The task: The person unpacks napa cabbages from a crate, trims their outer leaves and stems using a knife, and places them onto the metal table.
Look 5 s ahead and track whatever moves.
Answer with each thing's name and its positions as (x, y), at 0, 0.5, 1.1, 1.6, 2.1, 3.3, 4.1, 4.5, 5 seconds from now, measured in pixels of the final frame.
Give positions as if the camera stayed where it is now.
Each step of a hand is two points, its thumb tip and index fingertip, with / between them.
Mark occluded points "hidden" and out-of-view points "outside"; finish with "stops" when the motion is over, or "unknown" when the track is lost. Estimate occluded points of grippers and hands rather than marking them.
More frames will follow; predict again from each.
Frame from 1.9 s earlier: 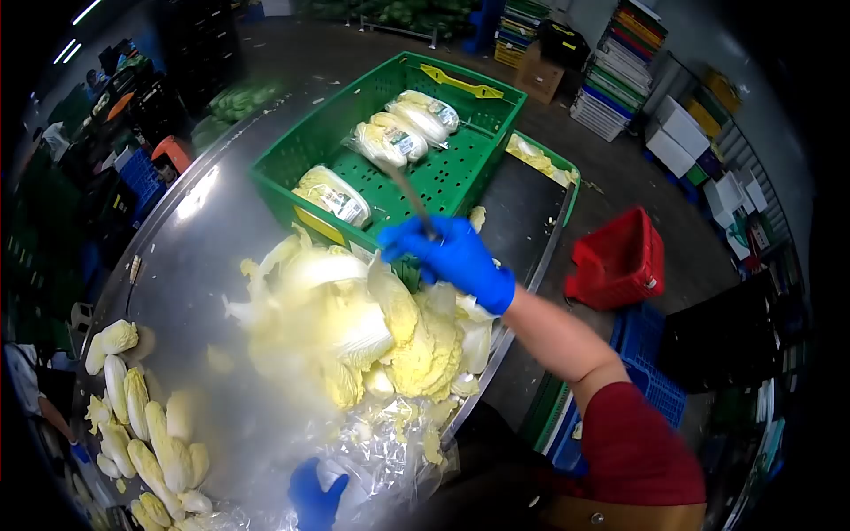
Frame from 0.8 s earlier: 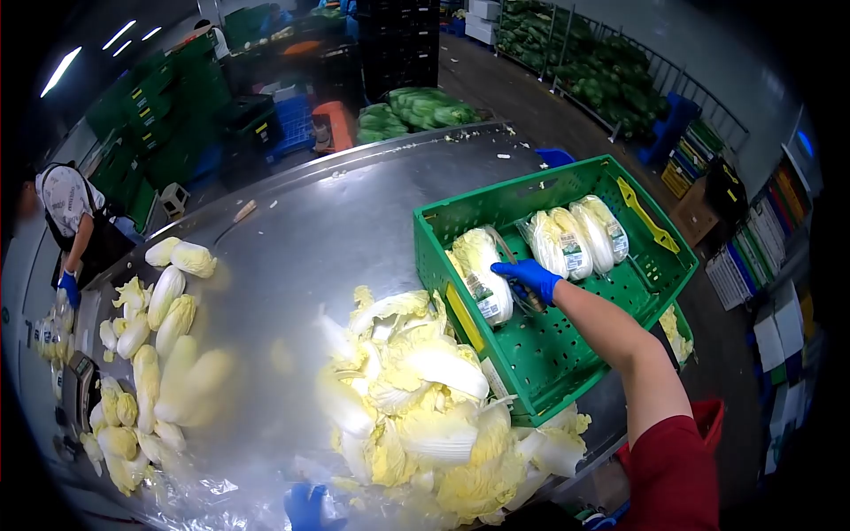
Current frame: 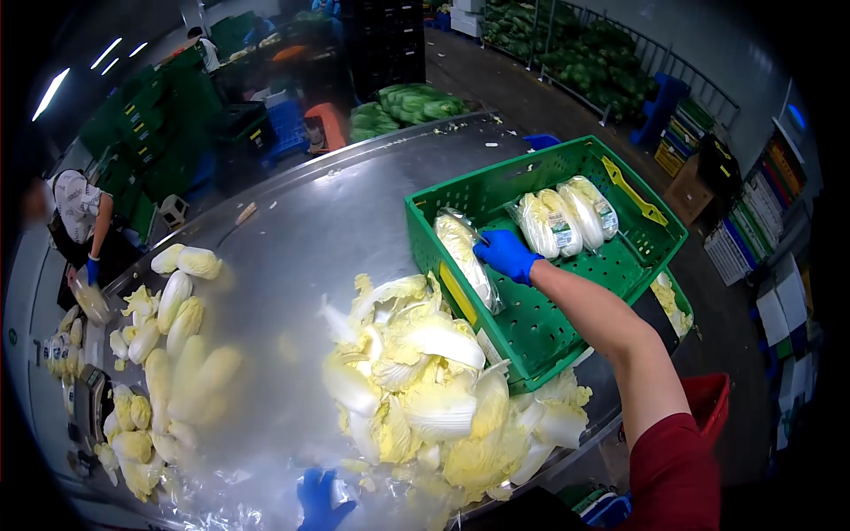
curved knife: (470, 235) (533, 149) (533, 229) (453, 230) (542, 247) (374, 476) (337, 506) outside (389, 506)
clear plastic cabbage bag: (467, 260) (513, 242) (489, 269) (479, 270) (509, 243) (308, 505) (310, 505) (317, 504) (315, 519)
left hand: (352, 504)/(328, 475) (315, 488)/(302, 465) (357, 497)/(349, 472) (394, 475)/(387, 459) (400, 451)/(393, 432) (269, 495)/(274, 487) unknown
right hand: (476, 248)/(482, 254) (528, 194)/(525, 208) (538, 245)/(539, 241) (456, 241)/(451, 216) (523, 205)/(524, 212) (360, 496)/(370, 499) (358, 527)/(351, 514) outside (362, 521)/(355, 516)

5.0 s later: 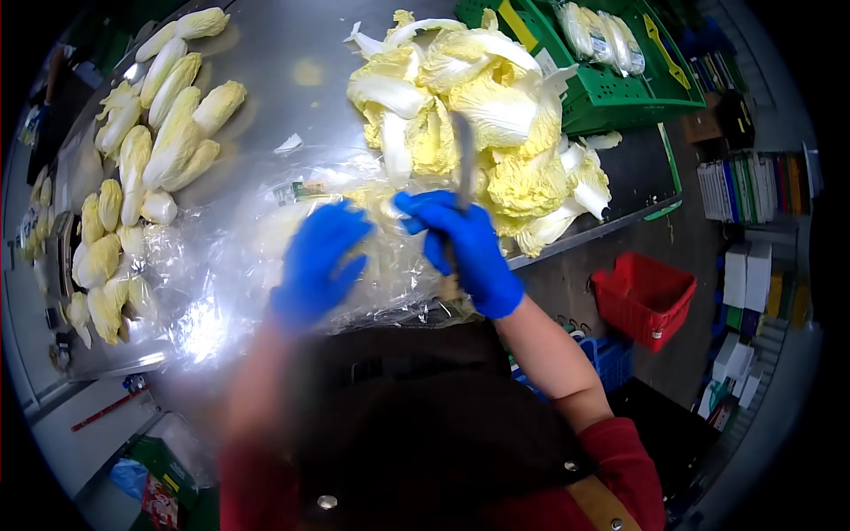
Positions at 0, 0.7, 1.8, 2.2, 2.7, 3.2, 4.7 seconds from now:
curved knife: (464, 179) (411, 188) (458, 239) (369, 210) (454, 186) (458, 152) (453, 130)
clear plastic cabbage bag: (339, 232) (330, 237) (312, 238) (407, 240) stops
napa cabbage: (325, 223) (325, 223) (325, 223) (314, 231) (306, 223) (430, 195) (435, 122)
left hand: (362, 261)/(368, 224) (368, 285)/(330, 277) (232, 262)/(243, 246) (254, 253)/(255, 247) (224, 292)/(194, 245) (496, 272)/(348, 76) (453, 169)/(426, 87)
right hand: (423, 207)/(406, 209) (402, 200)/(399, 214) (474, 191)/(446, 182) (359, 234)/(371, 210) (405, 223)/(413, 179) (423, 230)/(417, 207) (478, 140)/(507, 133)

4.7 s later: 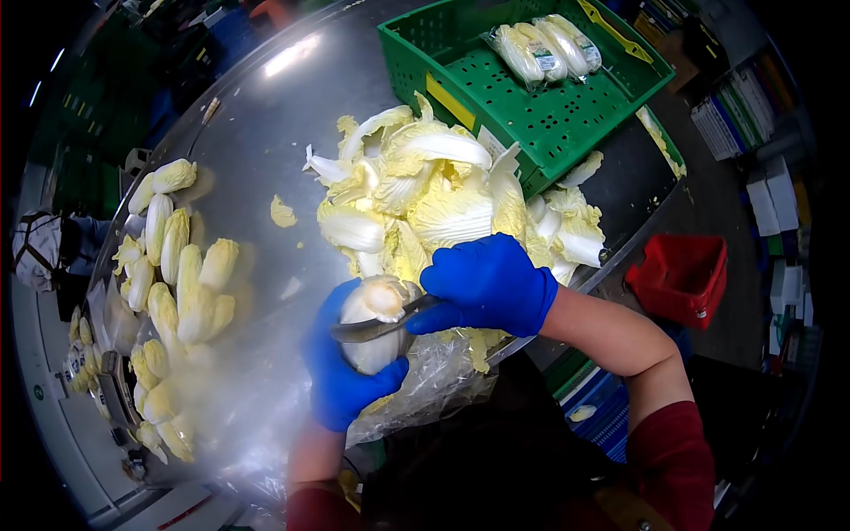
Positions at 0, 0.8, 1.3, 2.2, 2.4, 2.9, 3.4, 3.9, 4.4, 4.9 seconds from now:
curved knife: (392, 323) (371, 211) (340, 205) (506, 128) (364, 315) (427, 254) (446, 204) (382, 285) (450, 219) (335, 333)
napa cabbage: (375, 323) (346, 320) (319, 305) (306, 319) (321, 281) (338, 305) (332, 308) (324, 302) (312, 318) (313, 334)
cabbage leaf: hidden (394, 296) (392, 177) hidden hidden hidden hidden hidden hidden hidden
cabbage leaf: hidden hidden hidden (420, 136) (402, 160) (402, 160) hidden hidden hidden hidden
cabbage leaf: hidden hidden hidden hidden hidden hidden (371, 157) (382, 180) (382, 180) hidden
left hand: (402, 357)/(359, 284) (313, 334)/(321, 269) (286, 311)/(274, 276) (244, 321)/(271, 276) (237, 329)/(266, 272) (250, 311)/(269, 271) (259, 304)/(285, 265) (259, 316)/(274, 270) (249, 342)/(261, 287) (263, 364)/(263, 309)
right hand: (413, 330)/(447, 293) (386, 255)/(371, 237) (347, 262)/(346, 175) (460, 147)/(511, 75) (375, 348)/(359, 247) (403, 298)/(402, 288) (422, 217)/(412, 194) (369, 349)/(355, 281) (412, 245)/(404, 248) (353, 371)/(357, 332)

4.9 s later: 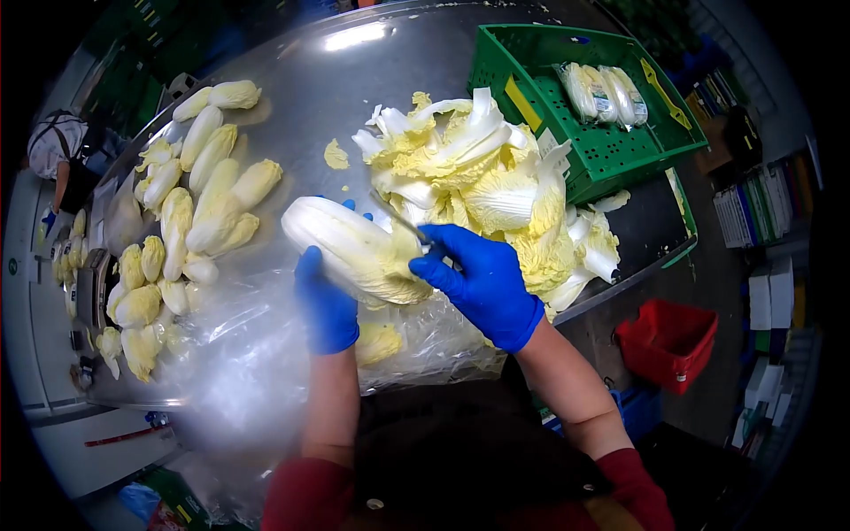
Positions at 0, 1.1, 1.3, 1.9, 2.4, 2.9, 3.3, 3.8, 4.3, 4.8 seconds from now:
curved knife: (409, 228) (406, 223) (378, 226) (378, 222) (354, 291) (362, 317) (414, 261) (417, 299) (447, 230) (439, 276)
clear plastic cabbage bag: (414, 339) (414, 339) (414, 339) (414, 339) (345, 316) (430, 319) stops
napa cabbage: (356, 251) (337, 266) (341, 262) (252, 243) (224, 147) stops
napa cabbage: (371, 344) (371, 344) (371, 344) (371, 344) (371, 344) (349, 340) (350, 289) (320, 298) (346, 270) (265, 302)
left hand: (312, 248)/(321, 208) (265, 261)/(289, 218) (283, 261)/(293, 219) (187, 253)/(203, 226) (256, 275)/(278, 288) (323, 372)/(306, 321) (325, 345)/(299, 291) (277, 293)/(298, 243) (335, 258)/(326, 224) (219, 303)/(232, 286)
right hand: (417, 266)/(426, 237) (413, 257)/(416, 255) (376, 265)/(370, 221) (364, 264)/(362, 266) (350, 314)/(352, 313) (375, 349)/(368, 315) (392, 306)/(397, 284) (404, 319)/(403, 304) (457, 273)/(453, 247) (432, 299)/(430, 274)

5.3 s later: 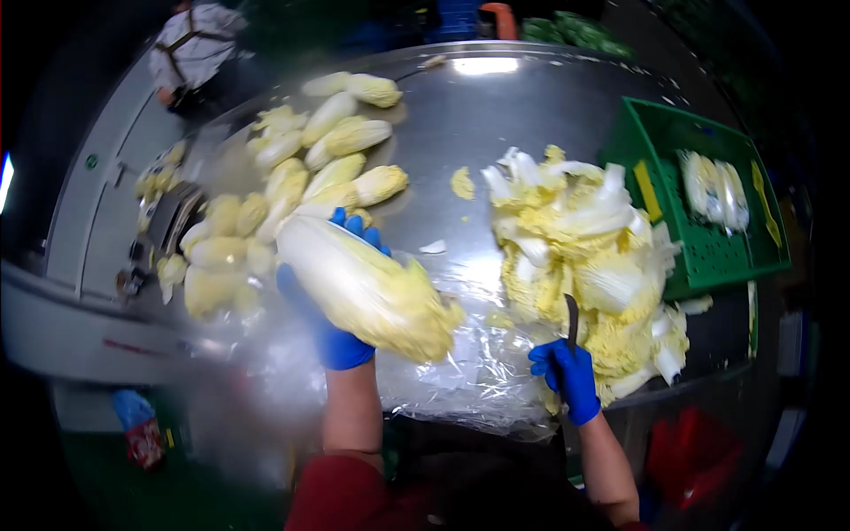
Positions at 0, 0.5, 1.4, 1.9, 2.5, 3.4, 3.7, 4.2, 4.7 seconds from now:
curved knife: (572, 329) (566, 310) (573, 275) (556, 263) (550, 270) (569, 269) (545, 296) (617, 286) (560, 269)
napa cabbage: (368, 288) (521, 303) (498, 296) (515, 298) (512, 311) (525, 327) (514, 333) (452, 285) (488, 306)
cabbage leaf: hidden hidden hidden hidden hidden hidden hidden (568, 312) (606, 193)
left hand: (278, 271)/(334, 213) (566, 332)/(559, 269) (496, 250)/(507, 230) (537, 288)/(515, 242) (515, 284)/(508, 253) (540, 322)/(537, 273) (538, 334)/(535, 282) (431, 246)/(455, 236) (469, 257)/(500, 238)
right hand: (554, 345)/(537, 352) (580, 335)/(598, 309) (543, 314)/(542, 279) (543, 290)/(562, 242) (562, 298)/(563, 255) (550, 304)/(557, 264) (548, 316)/(555, 272) (604, 302)/(604, 263) (539, 295)/(543, 266)

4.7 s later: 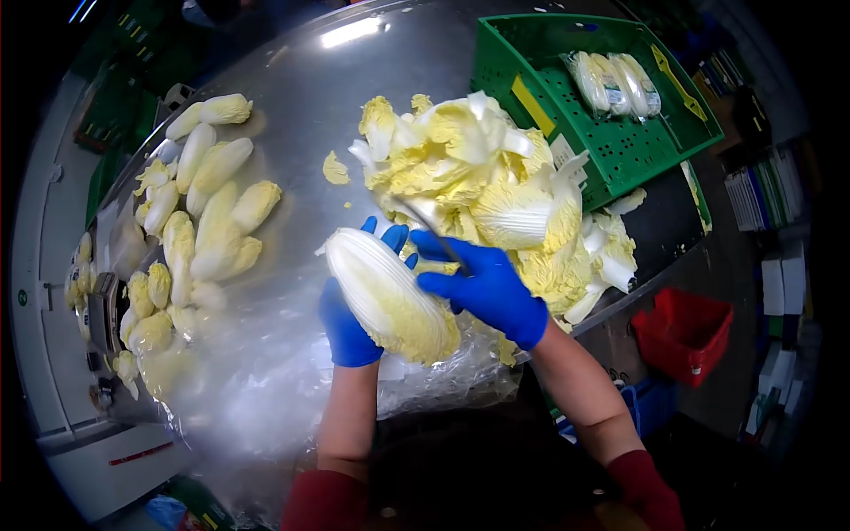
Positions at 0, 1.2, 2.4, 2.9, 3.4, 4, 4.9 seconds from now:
curved knife: (438, 239) (457, 269) (423, 230) (427, 238) (421, 264) (544, 199) (572, 171)
napa cabbage: (389, 295) (407, 286) (390, 274) (378, 289) (368, 296) (319, 276) (337, 320)
left hand: (330, 268)/(368, 224) (400, 282)/(372, 244) (406, 285)/(360, 247) (399, 305)/(337, 262) (373, 312)/(329, 256) (278, 286)/(277, 259) (313, 265)/(361, 239)
right hand: (421, 279)/(420, 239) (426, 288)/(426, 230) (404, 283)/(418, 236) (389, 312)/(416, 269) (392, 323)/(396, 282) (495, 193)/(547, 131) (525, 188)/(528, 172)

